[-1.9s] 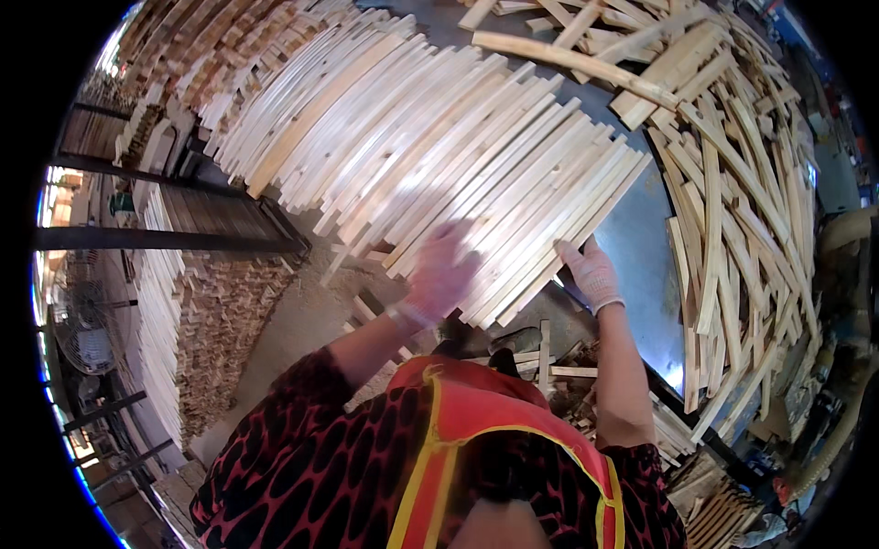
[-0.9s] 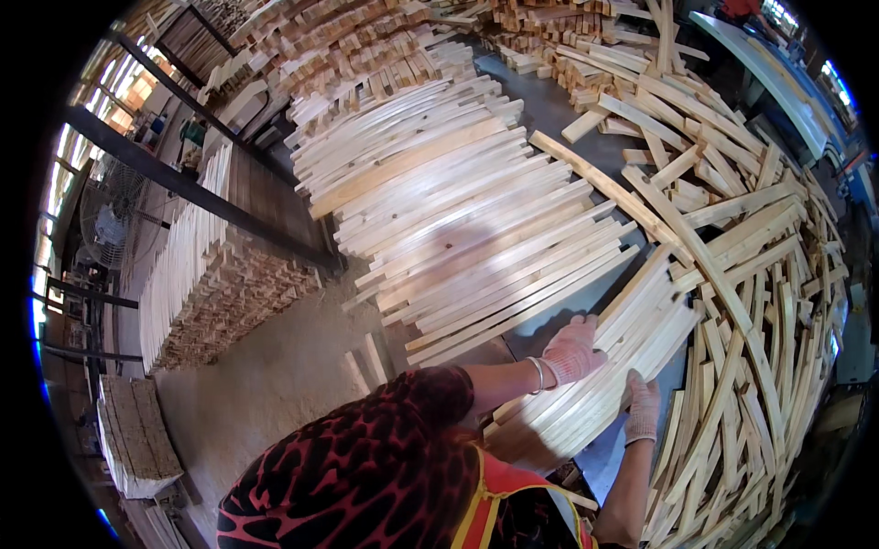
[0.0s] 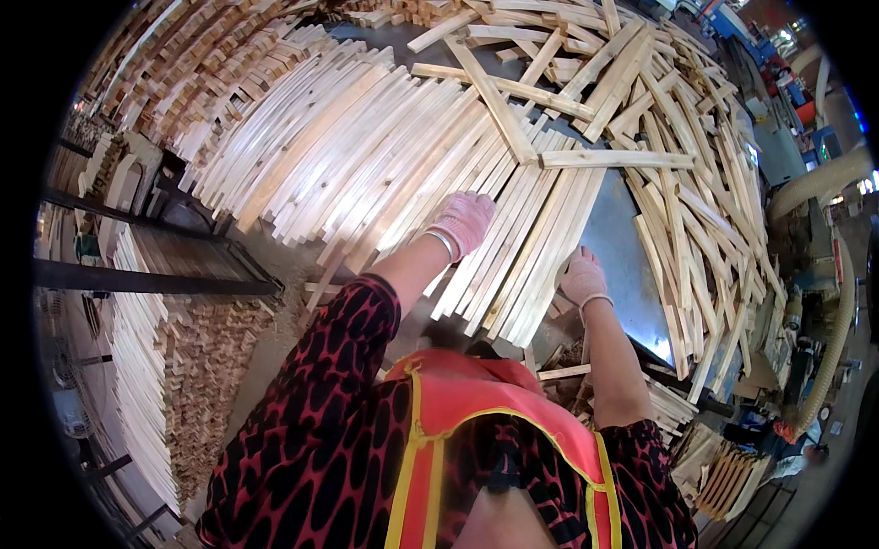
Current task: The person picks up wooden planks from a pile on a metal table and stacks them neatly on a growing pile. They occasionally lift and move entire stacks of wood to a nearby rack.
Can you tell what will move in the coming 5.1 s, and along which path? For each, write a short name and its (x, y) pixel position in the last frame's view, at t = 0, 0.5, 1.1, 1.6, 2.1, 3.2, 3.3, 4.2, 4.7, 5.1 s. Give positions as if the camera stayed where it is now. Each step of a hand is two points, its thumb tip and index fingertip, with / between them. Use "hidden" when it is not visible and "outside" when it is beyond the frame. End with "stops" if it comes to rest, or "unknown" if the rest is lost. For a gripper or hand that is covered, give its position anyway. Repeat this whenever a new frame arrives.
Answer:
wide bundle of pale wooden slats: (529, 240) (519, 240) (489, 228) (508, 233) (494, 234) (498, 243) (501, 240) (148, 18) (146, 40) (119, 53)
short wooden plank: (490, 100) (490, 100) (553, 132) (558, 55) (558, 55) hidden hidden hidden hidden hidden
left hand: (478, 227)/(487, 206) (476, 271)/(466, 237) (383, 297)/(354, 274) (361, 264)/(365, 264) (376, 286)/(364, 266) (437, 302)/(412, 259) (438, 299)/(413, 252) unknown
right hand: (560, 268)/(576, 242) (549, 198)/(559, 182) (569, 227)/(579, 201) (549, 293)/(566, 270) (558, 260)/(570, 249) (481, 282)/(491, 257) (467, 272)/(478, 248) outside (162, 2)/(181, 3) unknown

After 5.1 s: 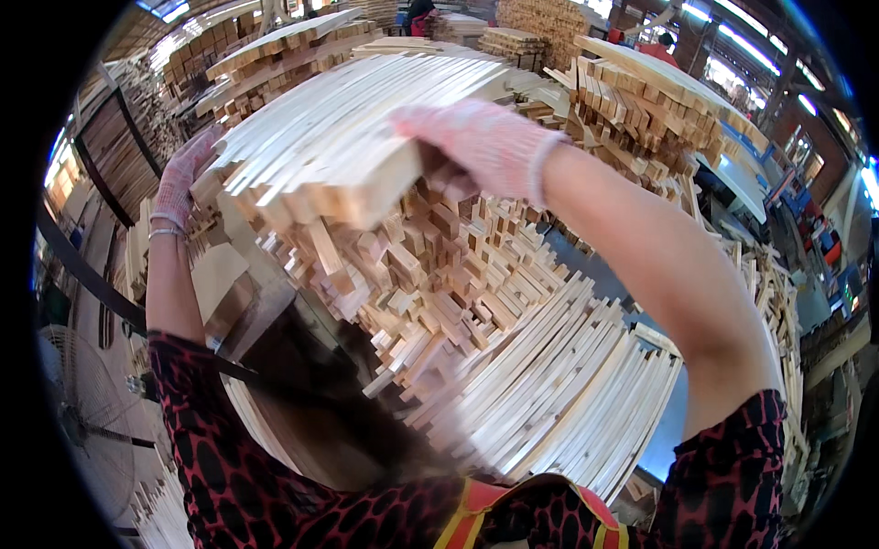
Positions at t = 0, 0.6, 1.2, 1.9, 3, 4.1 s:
wide bundle of pale wooden slats: (343, 130) (450, 132) stops
narrow bundle of wooden slats: (597, 412) (597, 412) (592, 423) (617, 421) (684, 342) (686, 100)
left hand: (205, 140)/(218, 131) (274, 236)/(225, 190) (493, 499)/(486, 498) (586, 455)/(566, 438) (643, 446)/(632, 401) (646, 62)/(644, 54)
right hand: (400, 130)/(417, 157) (611, 417)/(609, 413) (620, 435)/(623, 423) (636, 443)/(643, 434) (703, 410)/(703, 378) (741, 108)/(732, 100)

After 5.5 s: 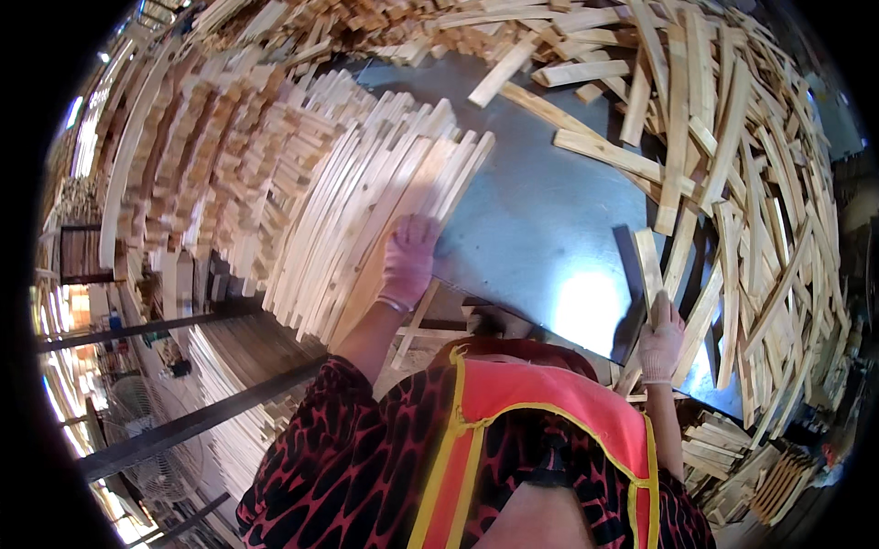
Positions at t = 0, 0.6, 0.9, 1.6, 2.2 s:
pale wooden slat: (650, 295) (471, 218) (453, 231) stops
pale wooden slat: (698, 323) (698, 323) (693, 334) (529, 241) (460, 247)
long wooden slat: (674, 274) (674, 274) (674, 274) (658, 300) (556, 239)
left hand: (431, 247)/(435, 218) (436, 270)/(434, 235) (503, 279)/(507, 233) (514, 275)/(502, 237) (547, 309)/(533, 249)
right hand: (647, 325)/(664, 292) (620, 267)/(647, 253) (707, 295)/(739, 283) (638, 267)/(674, 256) (550, 261)/(564, 243)

